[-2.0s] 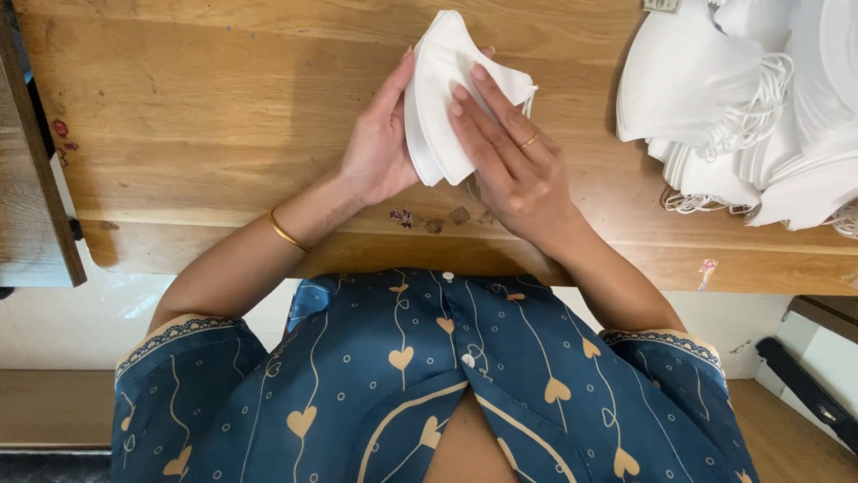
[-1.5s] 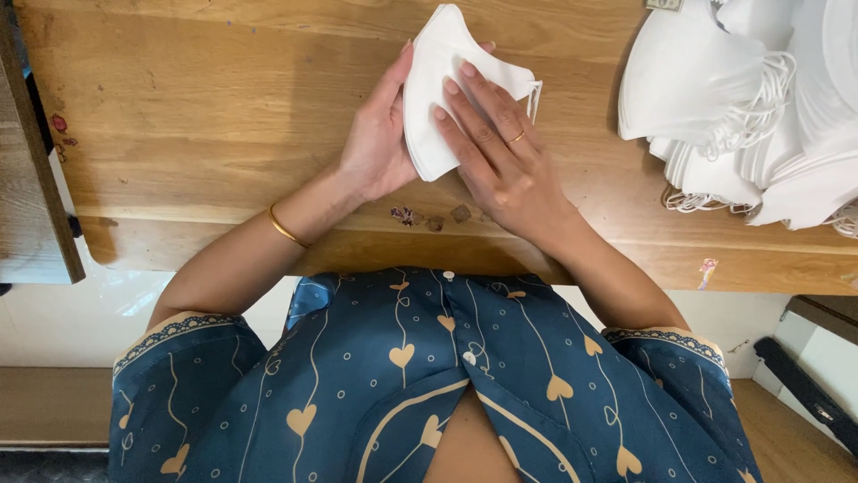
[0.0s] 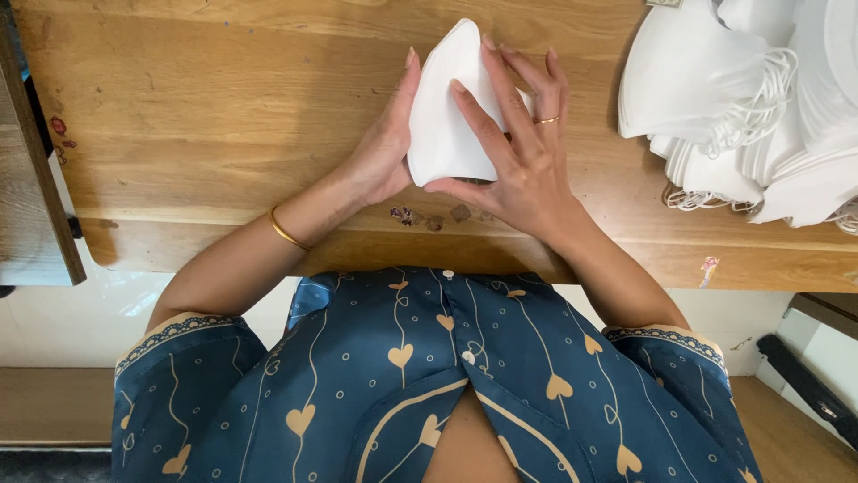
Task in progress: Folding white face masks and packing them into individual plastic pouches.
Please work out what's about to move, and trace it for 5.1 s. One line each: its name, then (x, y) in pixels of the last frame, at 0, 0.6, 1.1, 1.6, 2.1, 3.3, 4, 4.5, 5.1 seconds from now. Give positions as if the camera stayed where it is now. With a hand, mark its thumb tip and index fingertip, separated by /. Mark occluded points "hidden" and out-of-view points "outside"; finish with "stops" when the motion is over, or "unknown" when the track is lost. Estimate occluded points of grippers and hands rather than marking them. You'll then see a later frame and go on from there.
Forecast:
folded white face mask: (682, 70) (682, 70) (682, 70) (678, 81) (682, 78) (698, 73) (565, 63) (474, 93) hidden
left hand: (414, 56)/(480, 63) (436, 69)/(473, 77) (428, 52)/(500, 59) (431, 54)/(501, 61) (437, 55)/(504, 62) (429, 47)/(500, 56) (405, 41)/(486, 48) (414, 46)/(490, 57) (410, 50)/(479, 57)
right hand: (414, 183)/(454, 87) (441, 198)/(467, 85) (622, 140)/(674, 29) (623, 134)/(675, 34) (621, 129)/(673, 29) (670, 120)/(687, 28) (556, 97)/(582, 46) (466, 130)/(454, 108) (421, 171)/(435, 115)

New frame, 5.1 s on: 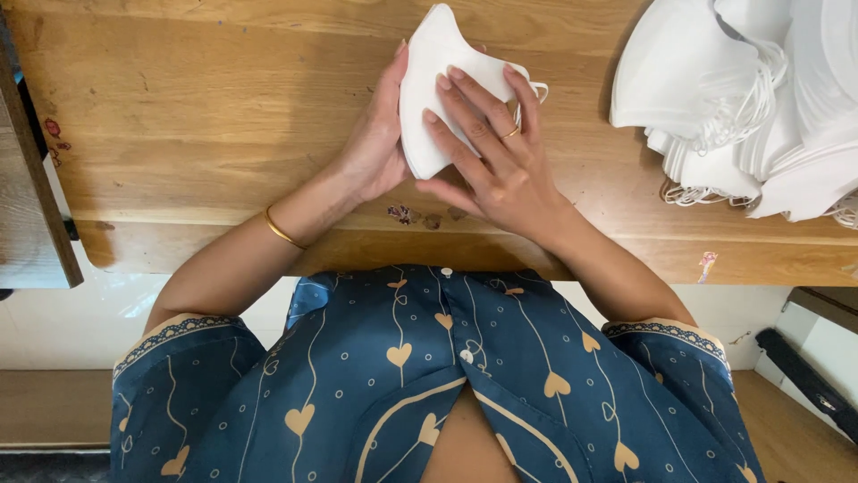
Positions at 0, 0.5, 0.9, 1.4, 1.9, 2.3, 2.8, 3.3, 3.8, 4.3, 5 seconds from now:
folded white face mask: (674, 64) (674, 64) (674, 64) (674, 64) (674, 64) (674, 64) (674, 64) (681, 58) (676, 57) (694, 20) (482, 86)
left hand: (402, 50)/(473, 56) (415, 55)/(468, 56) (413, 54)/(466, 58) (411, 53)/(467, 58) (451, 96)/(467, 76) (448, 82)/(474, 60) (459, 77)/(490, 54) (459, 75)/(489, 57) (445, 78)/(471, 65) (424, 47)/(490, 58) (414, 51)/(476, 46)
right hand: (416, 172)/(428, 116) (421, 181)/(458, 75) (419, 180)/(453, 79) (420, 176)/(456, 79) (420, 171)/(458, 84) (520, 137)/(576, 21) (619, 115)/(687, 9) (627, 108)/(675, 32) (654, 105)/(659, 45) (707, 82)/(693, 5) (480, 112)/(466, 78)

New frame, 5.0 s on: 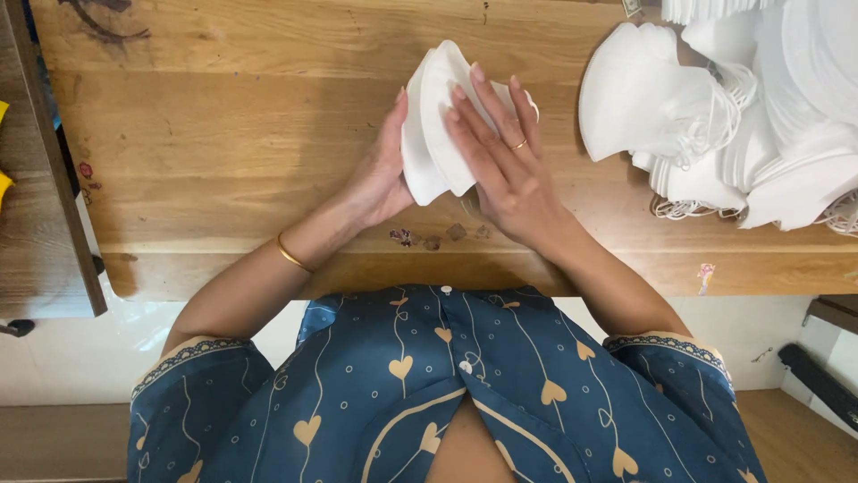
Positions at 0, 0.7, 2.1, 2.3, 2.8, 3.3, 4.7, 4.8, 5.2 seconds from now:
folded white face mask: (634, 94) (634, 94) (634, 94) (634, 94) (634, 94) (634, 94) (650, 68) (643, 70) (478, 120)
left hand: (403, 91)/(462, 83) (406, 95)/(455, 85) (419, 107)/(468, 103) (447, 126)/(466, 111) (439, 123)/(459, 109) (437, 110)/(471, 91) (387, 73)/(472, 80) (390, 74)/(473, 81) (401, 94)/(452, 81)
right hand: (465, 142)/(449, 113) (410, 202)/(429, 127) (417, 201)/(440, 109) (418, 195)/(442, 110) (447, 200)/(471, 104) (578, 176)/(646, 33) (674, 112)/(642, 42) (644, 80)/(630, 33) (440, 170)/(479, 93)

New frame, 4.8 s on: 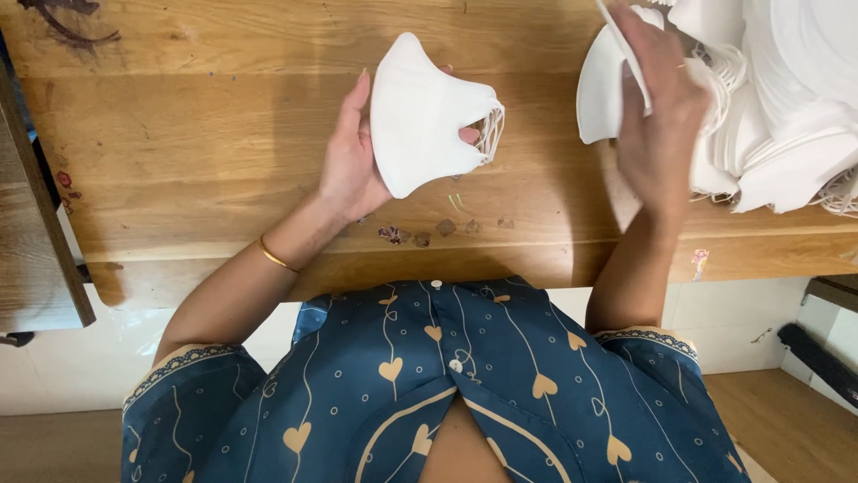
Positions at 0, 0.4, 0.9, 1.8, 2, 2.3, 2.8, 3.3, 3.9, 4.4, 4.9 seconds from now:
stack of folded white face masks: (424, 117) (414, 123) (413, 131) (411, 142) (412, 141) (414, 140) (417, 136) (423, 135) (425, 130) (432, 129) (437, 128)
folded white face mask: (627, 54) (459, 112) (429, 125) hidden hidden hidden hidden hidden hidden hidden hidden
folded white face mask: (606, 87) (606, 87) (606, 87) (606, 87) (606, 87) (606, 87) (606, 87) (606, 87) (606, 87) (606, 87) (624, 85)
thin stack of white face masks: (606, 89) (606, 89) (606, 89) (606, 89) (606, 89) (606, 89) (606, 89) (606, 89) (606, 89) (606, 89) (626, 87)
left hand: (366, 68)/(454, 71) (381, 88)/(433, 72) (385, 92)/(437, 76) (384, 96)/(447, 99) (381, 94)/(447, 90) (379, 94)/(450, 92) (386, 99)/(441, 92) (386, 96)/(436, 86) (420, 120)/(443, 102) (414, 106)/(444, 63) (418, 103)/(449, 62)
right hand: (628, 64)/(612, 15) (423, 165)/(458, 84) (402, 165)/(416, 103) (406, 223)/(403, 111) (417, 231)/(403, 112) (414, 222)/(402, 115) (400, 221)/(395, 117) (400, 209)/(419, 111) (402, 208)/(419, 113) (540, 158)/(577, 52) (592, 140)/(626, 47)

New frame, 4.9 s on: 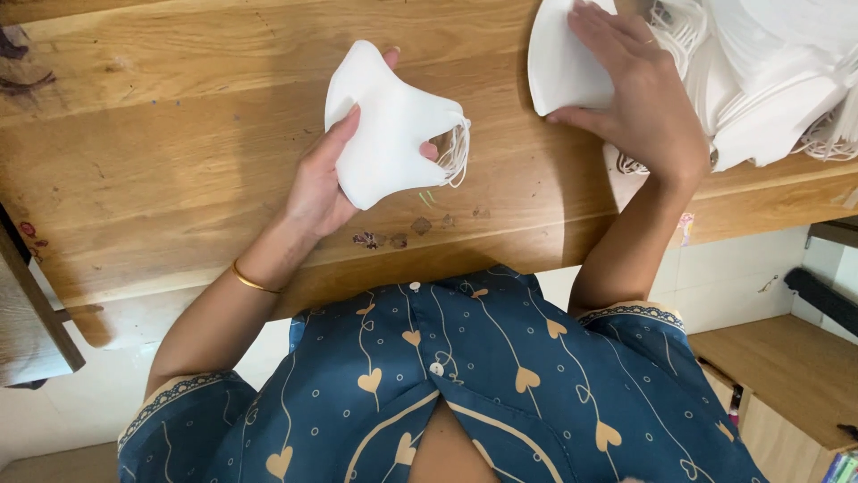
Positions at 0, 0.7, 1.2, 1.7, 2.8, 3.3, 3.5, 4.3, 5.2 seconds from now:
stack of folded white face masks: (386, 127) (385, 126) (377, 120) (377, 120) (369, 121) (375, 128) (378, 130) (382, 126) (350, 99)
folded white face mask: (576, 56) (519, 48) (521, 40) (507, 47) (377, 119) hidden hidden hidden hidden
folded white face mask: hidden hidden hidden (464, 75) (464, 75) (464, 75) (464, 75) (464, 75) (501, 56)
thin stack of white face masks: (576, 59) (518, 53) (504, 58) stops
left hand: (358, 106)/(391, 56) (358, 106)/(390, 58) (327, 88)/(382, 46) (316, 85)/(374, 55) (319, 94)/(381, 66) (332, 98)/(374, 74) (328, 99)/(385, 76) (321, 102)/(393, 81) (323, 96)/(348, 66)
right hand: (553, 118)/(572, 16) (493, 93)/(498, 42) (551, 65)/(505, 28) (553, 76)/(509, 16) (379, 167)/(359, 136) (365, 207)/(383, 104) (364, 205)/(380, 104) (359, 199)/(369, 113) (465, 100)/outside

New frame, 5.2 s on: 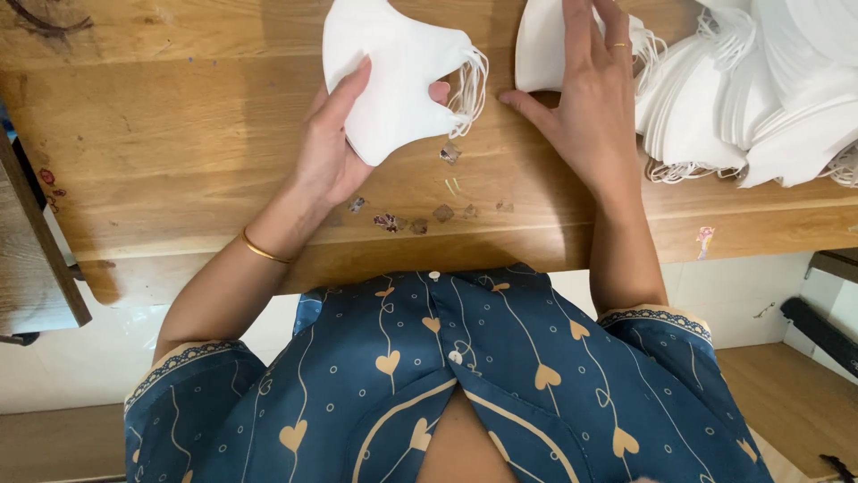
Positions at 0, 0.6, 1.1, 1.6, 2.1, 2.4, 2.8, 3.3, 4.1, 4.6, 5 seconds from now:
stack of folded white face masks: (391, 72) (398, 78) (404, 82) (409, 87) (402, 100) (408, 98) (415, 98) stops
folded white face mask: (559, 40) (559, 41) (567, 33) (571, 13) (422, 94) (411, 99) (410, 101) hidden hidden hidden hidden
left hand: (366, 66)/(392, 39) (375, 73)/(395, 47) (362, 64)/(407, 38) (342, 48)/(421, 28) (364, 62)/(419, 43) (360, 61)/(430, 47) (366, 63)/(426, 44) (362, 61)/(436, 42) (361, 67)/(418, 48) (361, 64)/(429, 54) (359, 62)/(429, 50)
right hand: (503, 88)/outside (550, 78)/outside (616, 90)/(564, 7) (600, 43)/(573, 4) (458, 111)/(435, 98) (434, 125)/(413, 108) (428, 127)/(406, 116) (398, 178)/(399, 122) (395, 175)/(426, 78) (394, 175)/(421, 84) (423, 190)/(442, 71)

